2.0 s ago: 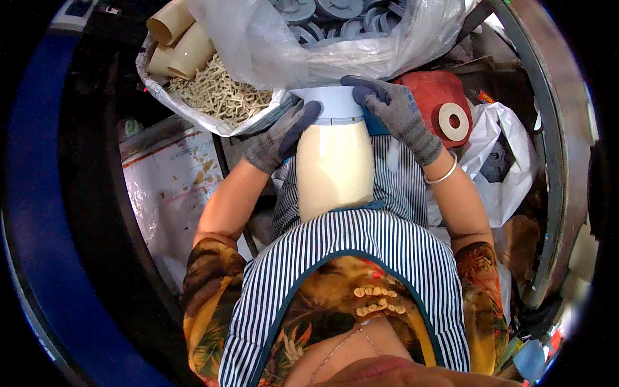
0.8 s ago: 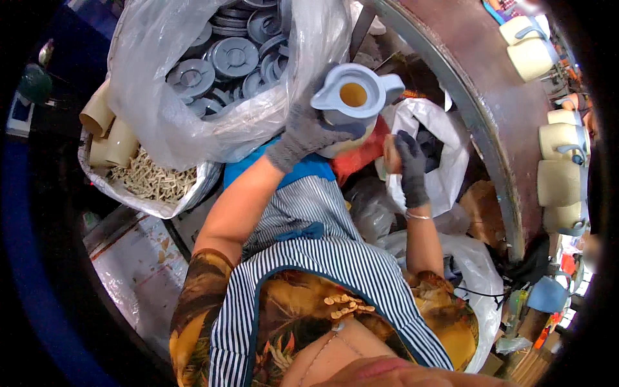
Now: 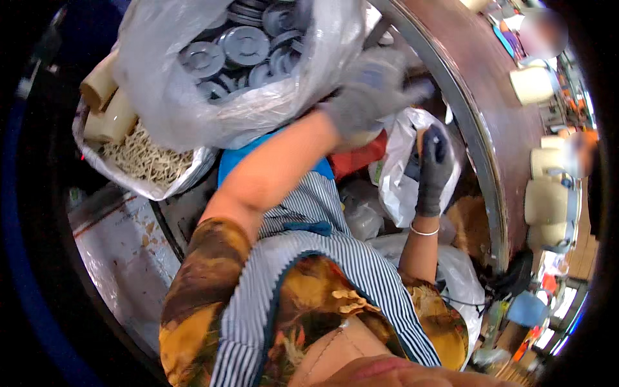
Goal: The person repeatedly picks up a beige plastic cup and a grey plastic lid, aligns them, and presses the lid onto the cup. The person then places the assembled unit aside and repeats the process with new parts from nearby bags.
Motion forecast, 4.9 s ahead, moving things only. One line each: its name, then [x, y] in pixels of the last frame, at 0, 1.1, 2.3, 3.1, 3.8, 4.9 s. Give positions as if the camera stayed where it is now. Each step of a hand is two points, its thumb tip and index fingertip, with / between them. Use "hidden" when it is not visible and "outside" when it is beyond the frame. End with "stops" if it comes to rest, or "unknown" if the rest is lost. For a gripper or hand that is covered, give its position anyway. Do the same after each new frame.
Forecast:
beige plastic jug body: [358, 138] [220, 169] [207, 180] [231, 205] [287, 223] hidden
grey spout lid with handle: [379, 77] [180, 196] [162, 216] [176, 219] [298, 172] hidden
grey round base cap: hidden [243, 46] [259, 142] [295, 183] hidden hidden
tan ring-shaped tapping tool: [422, 144] [363, 137] stops
left hand: [410, 112]/[404, 78] [181, 196]/[170, 180] [160, 197]/[161, 185] [161, 184]/[182, 179] [273, 209]/[262, 133] [236, 92]/[232, 91]
right hand: [426, 137]/[429, 130] [278, 58]/[261, 44] [264, 156]/[245, 117] [294, 209]/[278, 171] [334, 174]/[335, 125] [275, 86]/[282, 78]

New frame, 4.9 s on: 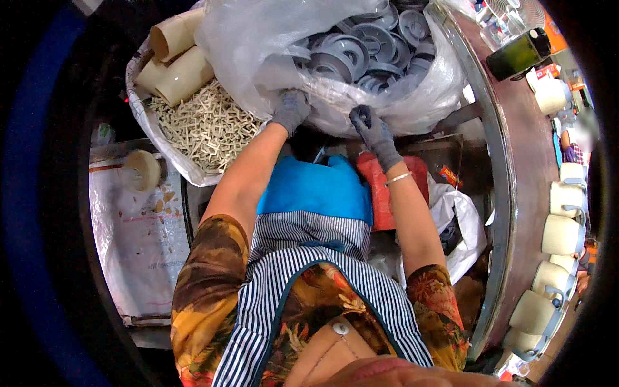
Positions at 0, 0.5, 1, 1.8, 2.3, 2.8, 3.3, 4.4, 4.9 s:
beige plastic jug body: [138, 170] [138, 170] [157, 189] outside [322, 336] [374, 297] [340, 277] [369, 279] [357, 277]
small beige plastic sprue: hidden hidden hidden [197, 216] [284, 207] hidden hidden hidden hidden
left hand: [308, 105]/[303, 102] [292, 135]/[289, 122] [148, 182]/[138, 195] [226, 255]/[197, 235] [287, 252]/[297, 231] [281, 241]/[275, 229] [240, 158]/[269, 138] [287, 181]/[293, 175] [277, 179]/[296, 169]
right hand: [351, 119]/[359, 112] [356, 131]/[356, 121] [374, 149]/[377, 131] [254, 256]/[245, 183] [313, 258]/[302, 182] [299, 253]/[302, 182] [297, 256]/[304, 185] [381, 322]/[388, 321] [432, 285]/[423, 280]

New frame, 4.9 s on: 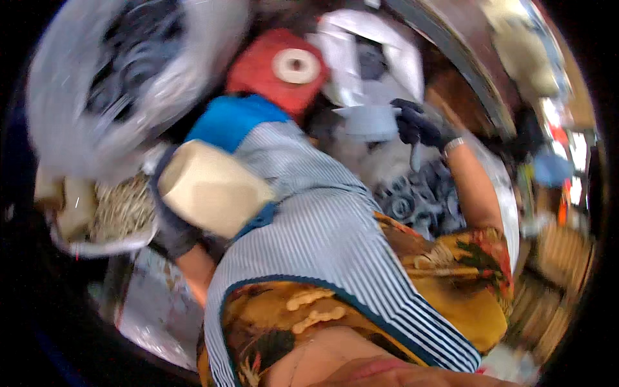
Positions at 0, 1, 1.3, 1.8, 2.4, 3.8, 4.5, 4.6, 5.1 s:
tan ring-shaped tapping tool: [296, 66] [296, 66] [296, 66] [296, 66] [296, 66] [338, 64] [349, 12] [371, 40] [303, 69]
beige plastic jug body: [215, 189] [241, 176] [240, 176] [238, 180] [237, 180] [271, 80] [276, 75] [276, 75] [151, 160]
grey spout lid with handle: [372, 122] [195, 125] [197, 122] [202, 125] [197, 130] [270, 47] [291, 35] [291, 35] [132, 233]
left hand: [165, 175]/[174, 151] [189, 149]/[203, 135] [188, 149]/[206, 138] [164, 150]/[199, 129] [188, 140]/[195, 130] [285, 97]/[234, 24] [269, 28]/[254, 2] outside [127, 229]/[111, 218]
right hand: [397, 110]/[387, 114] [217, 94]/[217, 99] [217, 92]/[218, 97] [224, 98]/[223, 98] [220, 107]/[220, 98] [340, 53]/[340, 41] [353, 16]/outside [370, 34]/[374, 22] [242, 56]/[235, 39]

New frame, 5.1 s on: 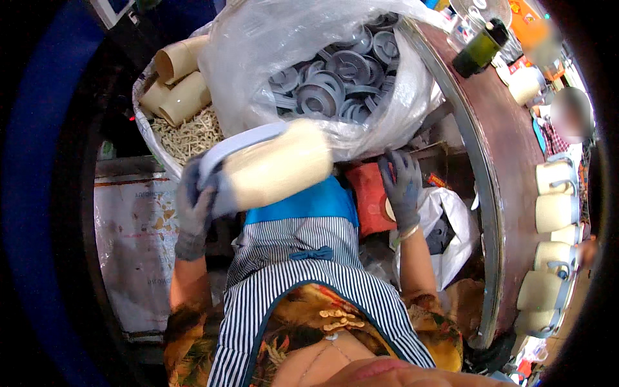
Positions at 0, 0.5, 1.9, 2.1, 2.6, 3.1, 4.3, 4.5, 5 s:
beige plastic jug body: [277, 164] [260, 180] [305, 197] [300, 222] [520, 211] hidden hidden hidden hidden
grey spout lid with handle: [219, 186] [209, 195] [255, 230] [264, 244] [567, 207] hidden hidden hidden hidden
grey round base cap: hidden [324, 131] hidden hidden [480, 222] hidden hidden hidden hidden
grey spout lid with handle: hidden hidden hidden hidden hidden hidden [391, 188] [377, 162] [364, 167]
left hand: [220, 180]/[213, 158] [210, 186]/[207, 177] [255, 247]/[257, 220] [262, 264]/[268, 231] [365, 240]/[386, 191] [313, 215]/[326, 197] [359, 222]/[357, 197] [367, 216]/[358, 189] [367, 243]/[372, 201]
right hand: [380, 166]/[387, 151] [329, 153]/[331, 124] [322, 201]/[317, 183] [344, 193]/[341, 182] [542, 244]/[539, 233] [417, 309]/[414, 306] [407, 223]/[380, 218] [388, 221]/[375, 203] [372, 214]/[385, 194]

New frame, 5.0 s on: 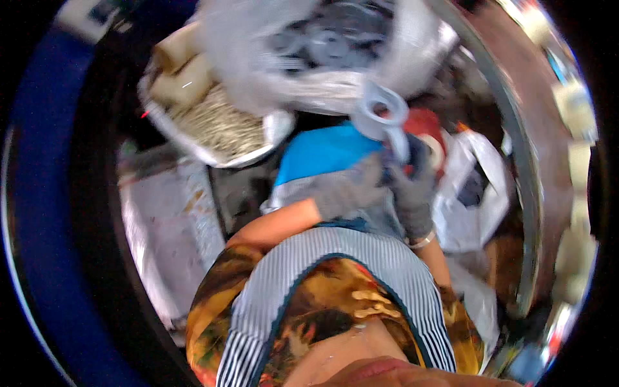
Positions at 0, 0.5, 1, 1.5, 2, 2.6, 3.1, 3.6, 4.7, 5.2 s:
beige plastic jug body: hidden [183, 221] [194, 237] [317, 156] [316, 172] [344, 185] [324, 180] [331, 183] [334, 179] [332, 176]
grey spout lid with handle: [380, 111] [436, 136] [445, 113] [326, 79] [314, 101] [330, 103] [335, 103] [326, 91] [347, 120] [352, 124]
small beige plastic sprue: hidden hidden hidden [326, 130] [318, 152] hidden hidden hidden hidden hidden
left hand: [394, 191]/[395, 147] [203, 180]/[187, 177] [202, 236]/[190, 225] [300, 202]/[316, 198] [315, 201]/[329, 182] [345, 182]/[340, 170] [241, 112]/[234, 100] [321, 137]/[338, 125] [331, 127]/[337, 114] [333, 111]/[349, 118]
right hand: [396, 159]/[406, 138] [441, 152]/[443, 147] [452, 145]/[454, 136] [345, 110]/[341, 102] [330, 138]/[334, 123] [339, 143]/[346, 132] [347, 142]/[349, 133] [350, 114]/[356, 101] [381, 121]/[372, 126] [381, 126]/[379, 129]

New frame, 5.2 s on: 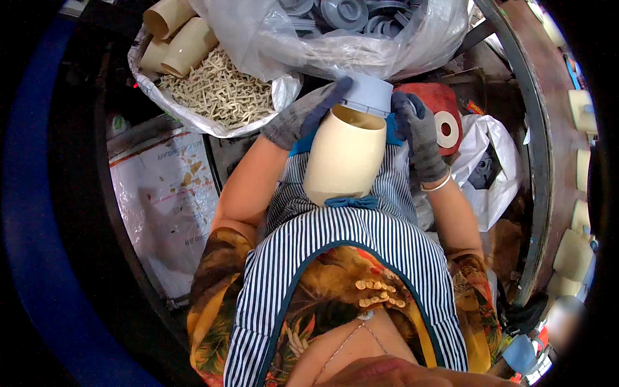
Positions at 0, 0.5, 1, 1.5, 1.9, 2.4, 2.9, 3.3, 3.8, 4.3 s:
tan ring-shaped tapping tool: [446, 129] [446, 129] [442, 128] hidden [493, 98] [449, 128] hidden hidden hidden [455, 142]
beige plastic jug body: [345, 156] [345, 164] [346, 151] [436, 125] [431, 121] [422, 98] [295, 123] [295, 110] [282, 124] [302, 133]
grey spout lid with handle: [367, 95] [357, 105] [343, 85] [456, 99] [458, 101] [403, 94] [235, 153] [234, 135] [225, 158] [230, 158]
grey round base cap: hidden hidden hidden hidden hidden hidden [301, 10] [356, 54] [349, 53] [380, 118]
left hand: [347, 80]/[362, 87] [351, 112]/[350, 98] [324, 108]/[319, 71] [444, 128]/[448, 73] [440, 107]/[449, 65] [403, 111]/[404, 82] [244, 159]/[231, 140] [235, 140]/[224, 125] [228, 157]/[215, 144] [244, 143]/[235, 122]
right hand: [399, 98]/[396, 101] [393, 116]/[395, 104] [428, 135]/[444, 126] [560, 174]/[564, 160] [500, 123]/[505, 110] [439, 133]/[453, 127] [305, 32]/[302, 6] [378, 60]/[365, 39] [351, 68]/[337, 49] [381, 133]/[377, 88]

